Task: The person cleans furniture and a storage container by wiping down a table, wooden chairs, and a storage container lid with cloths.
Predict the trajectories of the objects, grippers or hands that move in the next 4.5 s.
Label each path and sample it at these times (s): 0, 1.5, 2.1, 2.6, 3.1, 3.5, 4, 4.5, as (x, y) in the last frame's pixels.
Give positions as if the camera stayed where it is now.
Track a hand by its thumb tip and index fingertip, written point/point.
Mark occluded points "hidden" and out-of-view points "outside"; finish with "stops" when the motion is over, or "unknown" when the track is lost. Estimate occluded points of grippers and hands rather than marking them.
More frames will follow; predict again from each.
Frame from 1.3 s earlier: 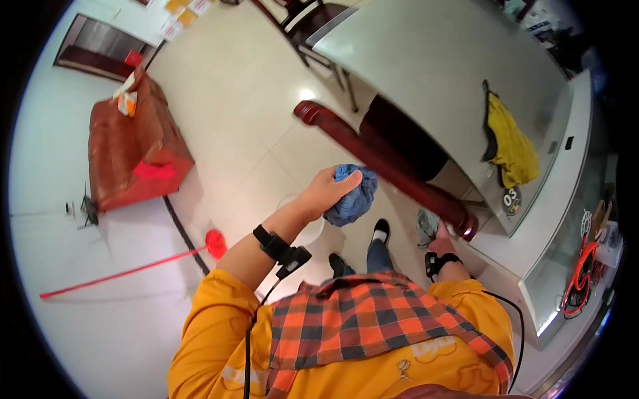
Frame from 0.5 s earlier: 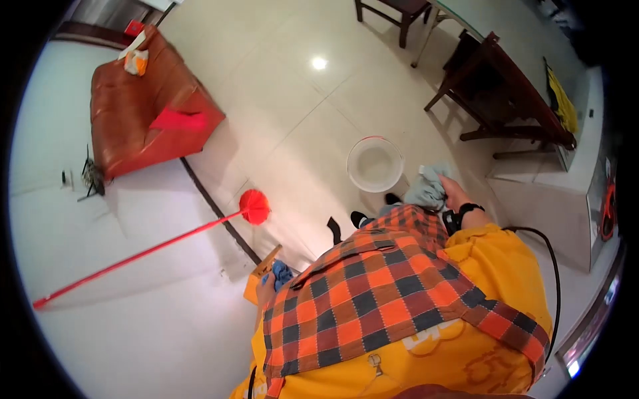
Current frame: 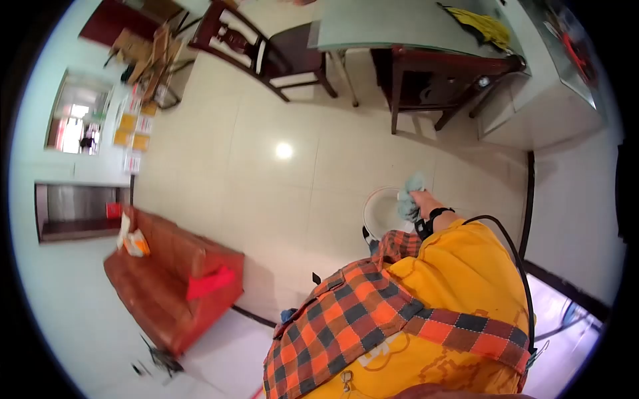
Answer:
blue cloth: (288, 315) (379, 31) stops
pale grey-green cloth: (409, 198) (440, 125) (429, 105) (332, 17) outside stops
yellow and black cloth: (481, 26) (481, 26) (481, 26) (481, 26) (481, 26) (482, 30) (454, 5) (489, 134)
left hand: (291, 319)/(292, 318) (426, 23)/(429, 26) (403, 54)/(442, 53) outside (345, 4)/(352, 2) (310, 11)/(312, 13) outside (434, 21)/(443, 26)
right hand: (409, 188)/(412, 186) (449, 132)/(449, 124) (434, 100)/(428, 85) (365, 38)/(365, 39) outside (483, 21)/(500, 26) outside (484, 127)/(500, 127)

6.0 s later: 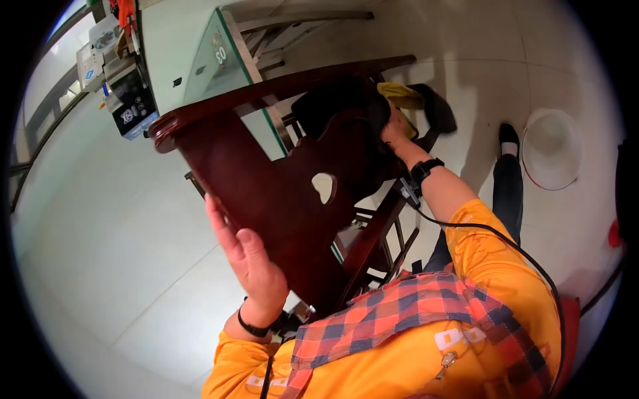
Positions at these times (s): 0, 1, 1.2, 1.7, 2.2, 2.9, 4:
yellow and black cloth: (411, 102) (357, 138) (417, 102) (397, 91) (415, 147) (400, 65) (371, 72)
left hand: (240, 232)/(206, 197) (238, 235)/(204, 198) (239, 235)/(204, 200) (229, 231)/(198, 203) (228, 238)/(200, 205) (220, 244)/(196, 214) (234, 250)/(190, 233)
right hand: (384, 113)/(382, 101) (335, 147)/(329, 119) (389, 119)/(391, 111) (359, 72)/(366, 65) (409, 170)/(412, 163) (395, 112)/(398, 104) (359, 73)/(357, 65)

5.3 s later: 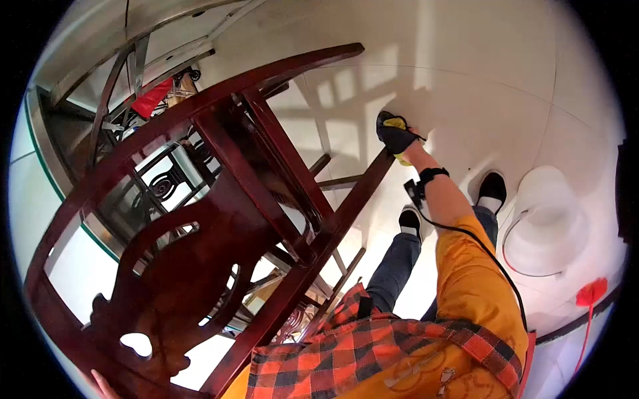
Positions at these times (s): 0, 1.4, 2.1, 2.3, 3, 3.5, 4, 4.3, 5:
yellow and black cloth: (396, 134) (321, 236) (386, 133) (388, 145) (356, 153) (312, 172) (372, 184) (305, 223) (302, 184)
left hand: (89, 369)/(76, 353) (96, 360)/(64, 347) (234, 326)/(218, 318) (250, 320)/(231, 317) (265, 324)/(245, 321) (264, 325)/(248, 323) (265, 325)/(247, 329) stops
right hand: (389, 139)/(386, 131) (326, 221)/(326, 203) (385, 132)/(391, 122) (384, 144)/(387, 136) (344, 168)/(339, 151) (316, 175)/(310, 165) (370, 183)/(367, 171) (308, 226)/(298, 219) (317, 185)/(314, 176)

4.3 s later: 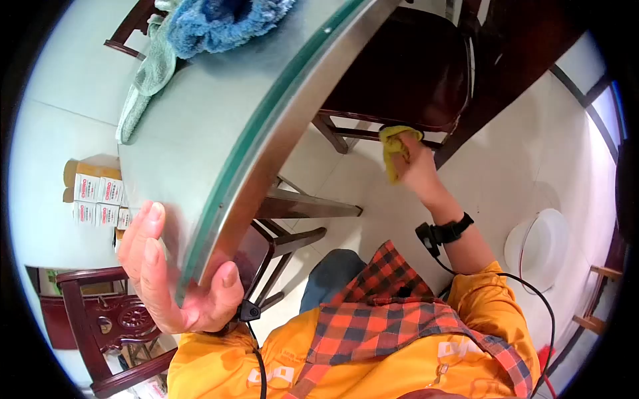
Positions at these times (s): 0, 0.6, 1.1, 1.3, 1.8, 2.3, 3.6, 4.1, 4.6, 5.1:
yellow and black cloth: (397, 148) (364, 138) (392, 154) (428, 153) (313, 134) (475, 172) (339, 202) (348, 212) (360, 212) (290, 256)
left hand: (224, 259)/(146, 228) (221, 262)/(146, 232) (219, 251)/(170, 229) (215, 249)/(168, 229) (228, 261)/(174, 236) (209, 257)/(138, 282) (249, 274)/(240, 263) (235, 277)/(220, 269) (235, 281)/(216, 277) (291, 281)/(262, 253)
right hand: (394, 156)/(394, 138) (389, 146)/(390, 138) (413, 151)/(417, 127) (429, 150)/(435, 133) (312, 119)/(318, 104) (466, 156)/(468, 138) (332, 195)/(322, 169) (334, 222)/(337, 204) (350, 219)/(356, 205) (302, 258)/(298, 244)

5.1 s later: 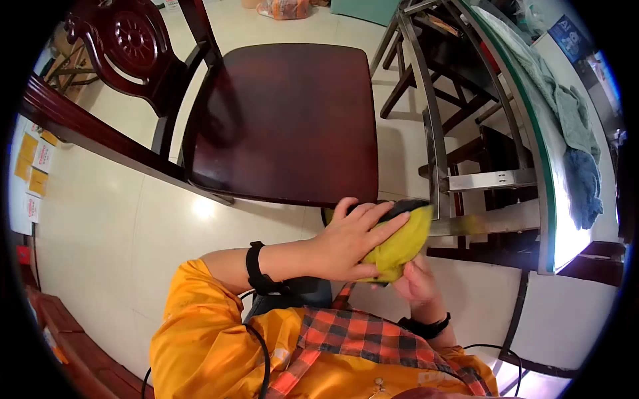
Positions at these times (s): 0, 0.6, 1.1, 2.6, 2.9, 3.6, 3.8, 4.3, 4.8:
yellow and black cloth: (397, 237) (487, 115) (454, 164) (469, 67) (501, 170) (469, 189) (456, 183) (472, 248) (417, 232)
left hand: (379, 254)/(399, 214) (467, 126)/(489, 86) (442, 163)/(460, 155) (495, 111)/(496, 92) (506, 164)/(516, 167) (433, 190)/(442, 195) (401, 190)/(409, 198) (467, 273)/(499, 196) (397, 244)/(419, 235)
right hand: (402, 249)/(390, 229) (441, 264)/(439, 251) (504, 235)/(519, 214) (497, 218)/(516, 210) (500, 220)/(520, 215) (499, 220)/(521, 212) (494, 243)/(511, 229) (477, 273)/(501, 266) (423, 251)/(428, 243)

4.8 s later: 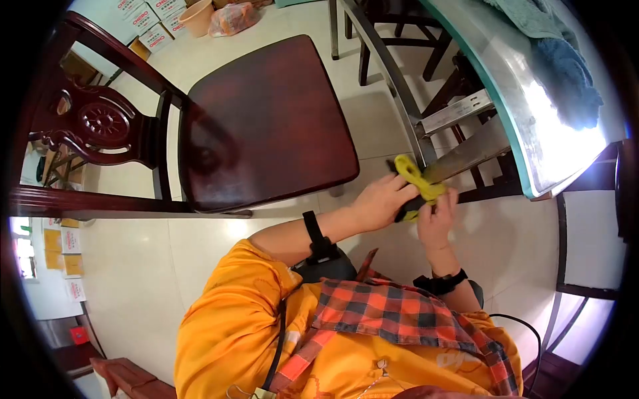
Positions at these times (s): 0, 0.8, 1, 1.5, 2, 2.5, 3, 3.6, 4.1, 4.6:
yellow and black cloth: (415, 187) (289, 121) (288, 59) (238, 138) (212, 72) (241, 93) (181, 88) (319, 42) (349, 194) (302, 143)
left hand: (399, 204)/(416, 190) (130, 219)/(101, 228) (120, 209)/(100, 209) (143, 193)/(110, 191) (144, 195)/(109, 192) (147, 195)/(112, 193) (143, 191)/(114, 196) (137, 189)/(115, 194) stops
right hand: (429, 204)/(431, 194) (299, 111)/(304, 87) (286, 67)/(299, 48) (258, 124)/(259, 100) (214, 92)/(215, 82) (250, 80)/(239, 74) (186, 142)/(179, 133) (307, 46)/(310, 41) (355, 160)/(360, 166) (260, 188)/(260, 177)

